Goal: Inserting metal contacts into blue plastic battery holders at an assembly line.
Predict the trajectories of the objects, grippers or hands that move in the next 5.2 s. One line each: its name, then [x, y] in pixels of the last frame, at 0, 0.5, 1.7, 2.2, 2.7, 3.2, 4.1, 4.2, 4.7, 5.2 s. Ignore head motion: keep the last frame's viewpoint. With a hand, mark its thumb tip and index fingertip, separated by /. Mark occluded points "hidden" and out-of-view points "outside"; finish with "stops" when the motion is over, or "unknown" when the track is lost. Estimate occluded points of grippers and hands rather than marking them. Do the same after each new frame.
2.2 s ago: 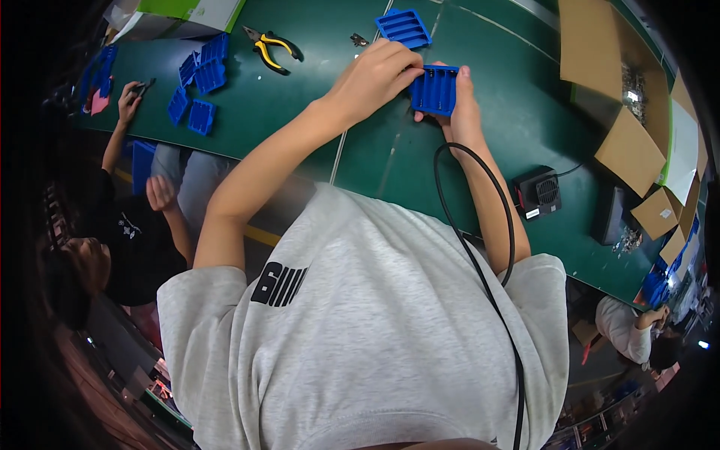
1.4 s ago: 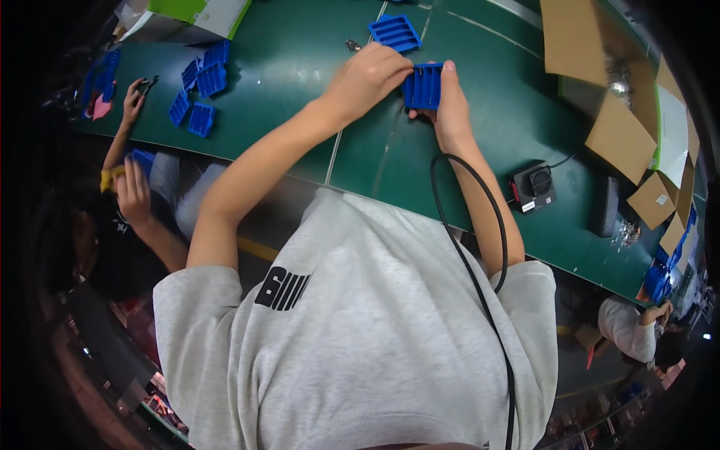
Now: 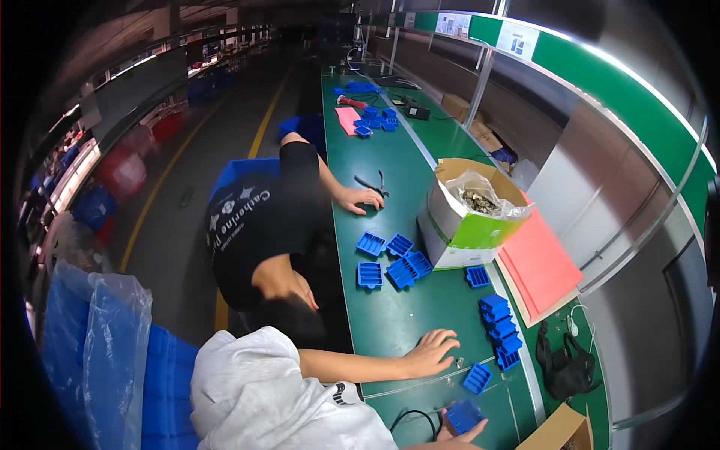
blue plastic battery holder: [462, 417] [459, 421] [457, 435] [450, 435] [449, 435] [453, 435] [463, 443] stops
left hand: [453, 358]/[454, 350] [452, 393]/[471, 389] [459, 416]/[466, 414] [452, 421]/[457, 418] [447, 421]/[453, 419] [456, 422]/[459, 419] [467, 417]/[465, 414] [464, 422]/[462, 417] [390, 381]/[396, 380] [344, 327]/[351, 323]
right hand: [488, 420]/[477, 405] [483, 426]/[474, 408] [484, 436]/[468, 420] [478, 433]/[460, 422] [477, 431]/[458, 424] [481, 433]/[462, 425] [489, 440]/[474, 428] stops

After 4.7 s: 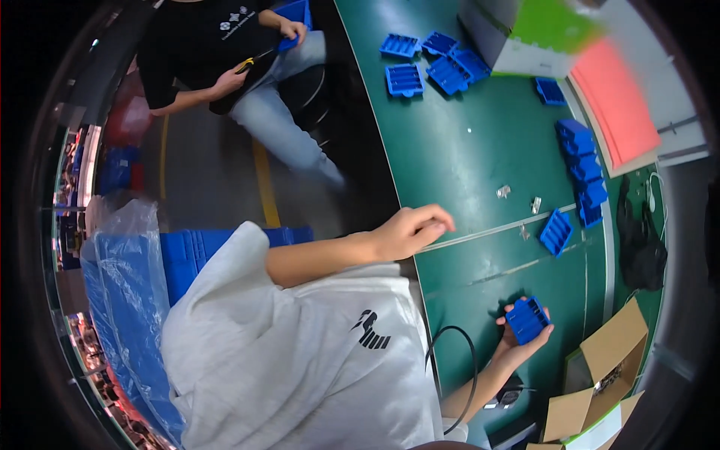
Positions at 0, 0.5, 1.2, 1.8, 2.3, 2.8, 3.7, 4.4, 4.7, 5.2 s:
blue plastic battery holder: [526, 319] [525, 320] [523, 319] [525, 318] [524, 327] [542, 339] [543, 347] [545, 362] stops
yellow and black long-nose pliers: [250, 63] [250, 63] [387, 16] [415, 22] [552, 254] [575, 304] [546, 321] stops
metal spring contact plate: hidden hidden hidden hidden hidden [553, 327] [553, 332] [555, 347] stops
left hand: [444, 231]/[452, 229] [376, 159]/[384, 152] [385, 15]/outside [434, 47]/[424, 50] [524, 245]/[537, 229] [555, 285]/[529, 279] [517, 299]/[533, 283] [512, 295]/[532, 294] stops
right hand: [556, 326]/[544, 302] [554, 327]/[543, 305] [552, 326]/[541, 303] [554, 326]/[544, 301] [554, 332]/[543, 308] [569, 352]/[556, 323] [568, 355]/[554, 328] [571, 376]/[564, 345] stops

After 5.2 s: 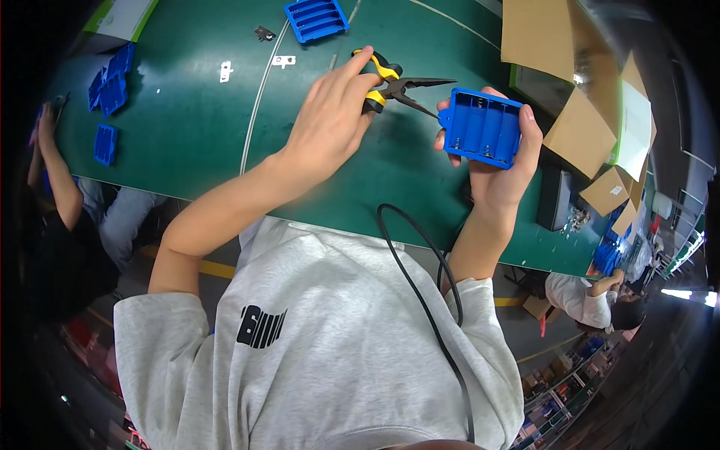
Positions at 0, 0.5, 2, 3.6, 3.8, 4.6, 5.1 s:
blue plastic battery holder: [481, 128] [469, 129] [476, 128] [476, 130] [478, 129] [471, 120] [442, 114]
yellow and black long-nose pliers: [388, 87] [396, 80] [405, 76] [407, 81] [404, 82] [393, 87] [374, 47]
metal spring contact plate: [474, 101] [460, 103] [471, 99] [473, 101] [476, 99] [462, 95] [443, 34]
left hand: [365, 114]/[377, 79] [372, 100]/[380, 76] [381, 90]/[389, 59] [382, 94]/[412, 54] unknown
right hand: [534, 106]/[480, 88] [519, 102]/[467, 91] [528, 114]/[482, 87] [529, 112]/[482, 90] [529, 111]/[484, 90] [515, 95]/[467, 88] [474, 82]/[437, 92]

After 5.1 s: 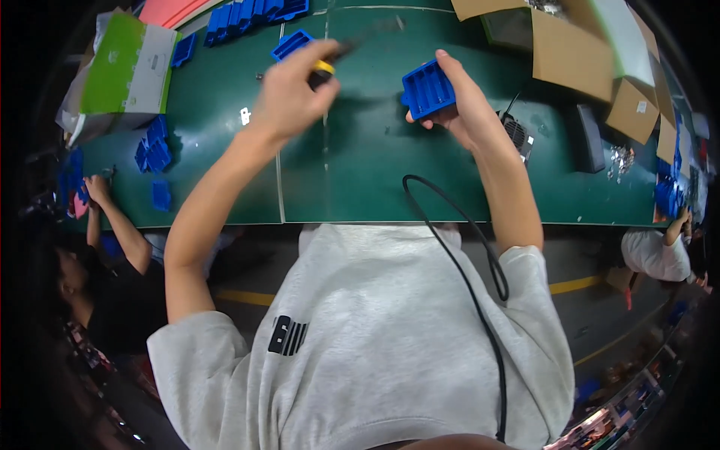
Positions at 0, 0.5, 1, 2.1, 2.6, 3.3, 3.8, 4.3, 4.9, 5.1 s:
blue plastic battery holder: [429, 90] [418, 73] [422, 75] [416, 80] [423, 80] [407, 87] [380, 105] [377, 105] [384, 110] [385, 119]
yellow and black long-nose pliers: [333, 58] [337, 98] [324, 110] [208, 113] stops
metal spring contact plate: [393, 24] [391, 71] [385, 87] [380, 87] [387, 96] [349, 66] [375, 80] [380, 82] [391, 87] hidden
left hand: [332, 79]/[337, 46] [329, 117]/[339, 82] [314, 128]/[326, 92] [372, 92]/[375, 84] [383, 99]/[382, 93] [342, 75]/[342, 65] [364, 83]/[365, 77] [368, 83]/[370, 77] [374, 89]/[378, 86] [375, 97]/[381, 87]
right hand: [437, 50]/[418, 74] [438, 55]/[389, 57] [444, 58]/[398, 59] [440, 63]/[393, 66] [445, 63]/[401, 65] [443, 59]/[389, 71] [407, 69]/[366, 86] [402, 72]/[363, 88] [406, 73]/[371, 91] [391, 89]/[373, 105]

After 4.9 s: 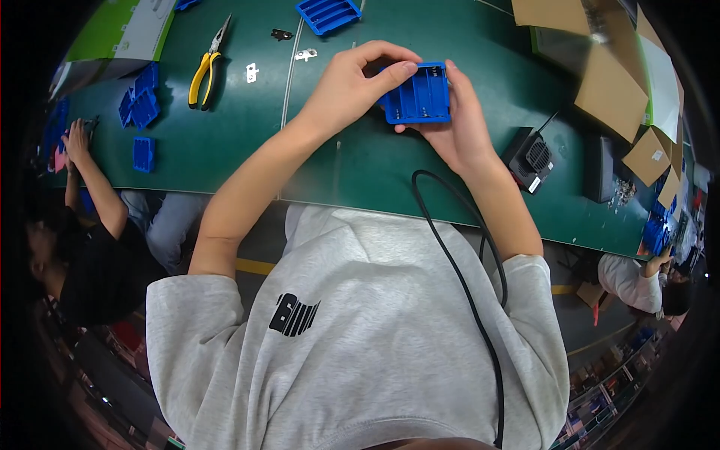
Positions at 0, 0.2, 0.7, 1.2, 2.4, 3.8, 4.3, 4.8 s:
blue plastic battery holder: [417, 93] [417, 104] [424, 95] [437, 88] [410, 93] [434, 102] [441, 99] [387, 64]
metal spring contact plate: [306, 54] [306, 54] [306, 54] [306, 54] [394, 63] [412, 92] hidden hidden
left hand: [413, 69]/[416, 65] [413, 78]/[419, 68] [413, 88]/[417, 70] [299, 43]/[295, 37] [383, 63]/[386, 56] [406, 95]/[414, 74] [414, 90]/[416, 68] [332, 58]/[335, 48]
right hand: [453, 60]/[406, 70] [435, 75]/[404, 84] [413, 95]/[420, 73] [461, 61]/[430, 65] [440, 63]/[397, 73] [414, 100]/[431, 76] [419, 98]/[436, 80] [437, 48]/[422, 41]

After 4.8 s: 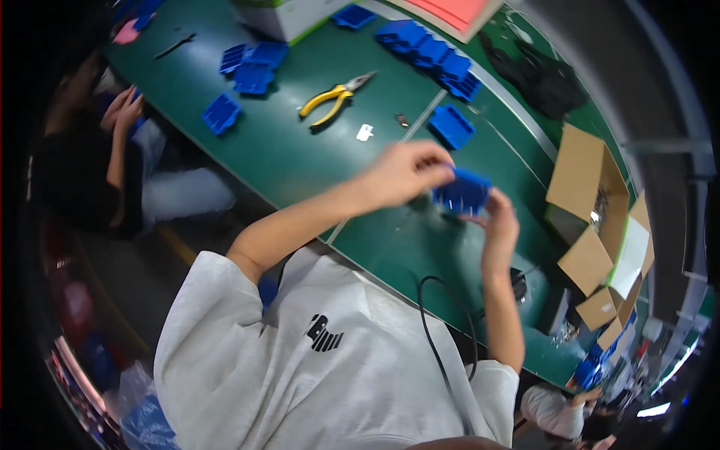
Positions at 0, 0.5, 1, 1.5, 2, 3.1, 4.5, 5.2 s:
blue plastic battery holder: [461, 191] [251, 83] [251, 96] stops
blue plastic battery holder: [451, 126] [442, 132] [431, 144] [463, 171] [483, 201] [477, 200] [492, 201] [482, 202]
metal spring contact plate: [364, 133] [364, 133] [370, 128] [425, 123] [467, 164] [470, 181] [484, 180] [471, 179]
dark metal spring contact plate: [403, 120] [403, 120] [403, 120] [403, 120] [403, 120] [403, 120] [399, 117] [453, 161]
left hand: [442, 171]/[442, 162] [240, 87]/[232, 81] [371, 132]/[367, 122] [425, 126]/[429, 116] [465, 164]/[473, 157] [464, 176]/[467, 172] [397, 114]/[400, 106] [455, 157]/[454, 156]
right hand: [500, 201]/[489, 188] [442, 125]/[467, 116] [434, 145]/[449, 152] [466, 170]/[463, 163] [490, 187]/[471, 179] [480, 192]/[465, 184] [507, 192]/[485, 181] [502, 191]/[473, 179]

